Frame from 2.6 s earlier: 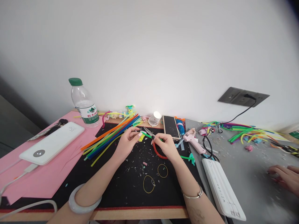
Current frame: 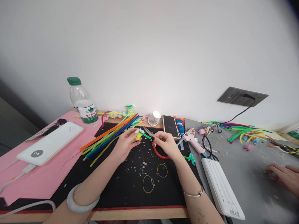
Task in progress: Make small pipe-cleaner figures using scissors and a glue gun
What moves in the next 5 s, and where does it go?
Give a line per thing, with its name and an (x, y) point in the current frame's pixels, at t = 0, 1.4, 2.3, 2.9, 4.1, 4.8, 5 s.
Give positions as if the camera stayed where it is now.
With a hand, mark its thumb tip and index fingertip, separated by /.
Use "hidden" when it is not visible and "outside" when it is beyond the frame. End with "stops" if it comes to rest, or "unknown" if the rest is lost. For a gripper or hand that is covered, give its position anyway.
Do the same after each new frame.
small yellow and pink pipe-cleaner figure: (139, 135) (139, 138) (142, 144) (144, 149) (144, 146) (134, 133) (137, 133)
green pipe cleaner: (147, 136) (146, 138) (148, 144) (147, 149) (160, 127) (142, 133) (142, 131)
left hand: (139, 131)/(138, 130) (139, 134)/(140, 133) (144, 140)/(143, 140) (145, 146)/(144, 147) (148, 143)/(146, 145) (135, 132)/(135, 132) (137, 133)/(137, 132)
right hand: (152, 138)/(154, 141) (151, 140)/(149, 140) (152, 144)/(152, 139) (151, 141)/(150, 140) (156, 131)/(163, 120) (149, 138)/(148, 141) (149, 135)/(147, 141)

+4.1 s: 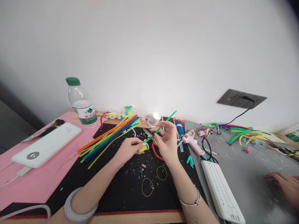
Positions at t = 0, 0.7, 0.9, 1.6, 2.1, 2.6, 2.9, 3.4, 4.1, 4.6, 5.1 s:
small yellow and pink pipe-cleaner figure: (143, 148) (134, 135) (136, 135) (137, 134) (139, 135) (139, 133) (139, 134) (140, 136) (144, 149) (145, 153) (141, 139)
green pipe cleaner: (160, 129) (142, 135) (141, 133) (143, 133) (144, 133) (143, 132) (143, 133) (144, 135) (148, 148) (153, 132) (160, 133)
left hand: (147, 145)/(146, 146) (134, 133)/(135, 133) (136, 135)/(136, 134) (135, 131)/(136, 131) (137, 135)/(137, 129) (138, 134)/(138, 131) (137, 136)/(138, 131) (138, 136)/(139, 134) (144, 148)/(146, 145) (148, 150)/(148, 152) (140, 137)/(139, 138)
right hand: (156, 133)/(163, 121) (149, 139)/(148, 143) (149, 136)/(146, 142) (151, 136)/(148, 140) (152, 136)/(149, 139) (152, 136)/(149, 139) (151, 137)/(148, 140) (151, 140)/(146, 140) (151, 142)/(146, 141) (153, 142)/(144, 139) (151, 138)/(148, 137)

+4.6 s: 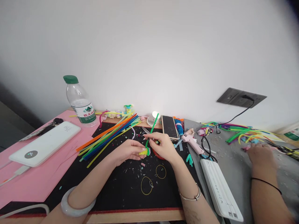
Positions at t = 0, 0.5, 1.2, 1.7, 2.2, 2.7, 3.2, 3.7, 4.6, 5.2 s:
small yellow and pink pipe-cleaner figure: (144, 152) (140, 138) (135, 131) (135, 131) (142, 136) (146, 147) (139, 137) (136, 132) (141, 134) (140, 136)
green pipe cleaner: (152, 131) (160, 132) (141, 130) (140, 131) (145, 135) (147, 145) (141, 136) (140, 133) (142, 134) (140, 136)
left hand: (147, 149)/(147, 151) (139, 136)/(139, 137) (132, 132)/(132, 130) (132, 132)/(134, 131) (140, 137)/(140, 136) (148, 147)/(144, 147) (141, 137)/(137, 136) (134, 133)/(134, 130) (138, 135)/(140, 134) (138, 136)/(137, 133)
right hand: (152, 141)/(143, 138) (150, 137)/(147, 136) (152, 135)/(146, 132) (151, 135)/(145, 134) (152, 136)/(149, 134) (152, 139)/(146, 138) (147, 138)/(145, 141) (146, 138)/(143, 139) (148, 136)/(147, 135) (146, 138)/(146, 136)

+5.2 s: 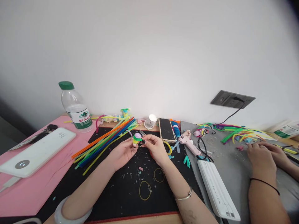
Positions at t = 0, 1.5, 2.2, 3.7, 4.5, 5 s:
small yellow and pink pipe-cleaner figure: (137, 139) (138, 140) (138, 138) (148, 152) (147, 150) (146, 148)
green pipe cleaner: (137, 139) (138, 140) (138, 138) (148, 155) (147, 152) (147, 151)
left hand: (135, 139)/(135, 137) (136, 142)/(138, 140) (142, 142)/(141, 146) (147, 155)/(145, 160) (146, 153)/(144, 158) (146, 153)/(145, 157)
right hand: (143, 141)/(143, 140) (144, 141)/(145, 141) (143, 141)/(146, 143) (147, 136)/(149, 147) stops

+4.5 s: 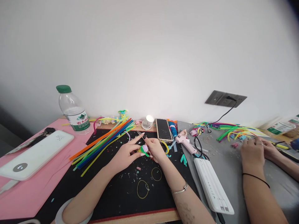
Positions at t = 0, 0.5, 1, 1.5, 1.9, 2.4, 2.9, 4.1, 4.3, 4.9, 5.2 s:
small yellow and pink pipe-cleaner figure: (144, 149) (143, 148) (142, 148) (144, 150) (143, 148) (146, 153) (146, 155) (147, 157) (145, 153) (136, 139) (136, 140)
green pipe cleaner: (144, 152) (144, 150) (143, 151) (144, 153) (144, 151) (146, 156) (146, 158) (147, 159) (145, 155) (136, 140) (137, 139)
left hand: (143, 152)/(141, 157) (143, 152)/(142, 156) (143, 151)/(140, 157) (143, 153)/(139, 160) (144, 151)/(143, 157) (146, 158)/(140, 164) (146, 160)/(145, 164) (147, 160)/(149, 164) (146, 158)/(144, 164) (139, 142)/(140, 145) (138, 142)/(140, 145)

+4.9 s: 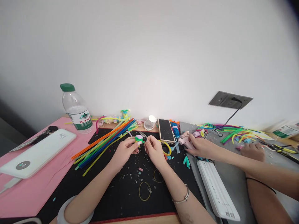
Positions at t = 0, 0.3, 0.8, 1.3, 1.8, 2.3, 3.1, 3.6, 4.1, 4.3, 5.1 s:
small yellow and pink pipe-cleaner figure: (139, 139) (139, 140) (139, 139) (139, 141) (139, 145) (143, 139) (140, 140) (140, 140) (140, 145) (141, 145) (142, 145)
green pipe cleaner: (139, 140) (139, 140) (139, 138) (140, 138) (141, 143) (144, 137) (141, 138) (141, 139) (141, 143) (143, 145) (144, 145)
left hand: (142, 142)/(142, 146) (141, 142)/(143, 146) (140, 141)/(140, 142) (140, 141)/(140, 143) (139, 146)/(139, 149) (141, 142)/(139, 137) (140, 144)/(139, 140) (140, 143)/(139, 140) (140, 146)/(140, 147) stops
right hand: (145, 139)/(147, 145) (145, 139)/(147, 146) (144, 139)/(146, 144) (144, 139)/(147, 142) (142, 143)/(136, 140) (146, 138)/(144, 137) (143, 139)/(142, 140) (142, 140)/(142, 139) (144, 141)/(142, 143) (145, 141)/(144, 144) (148, 137)/(147, 141)

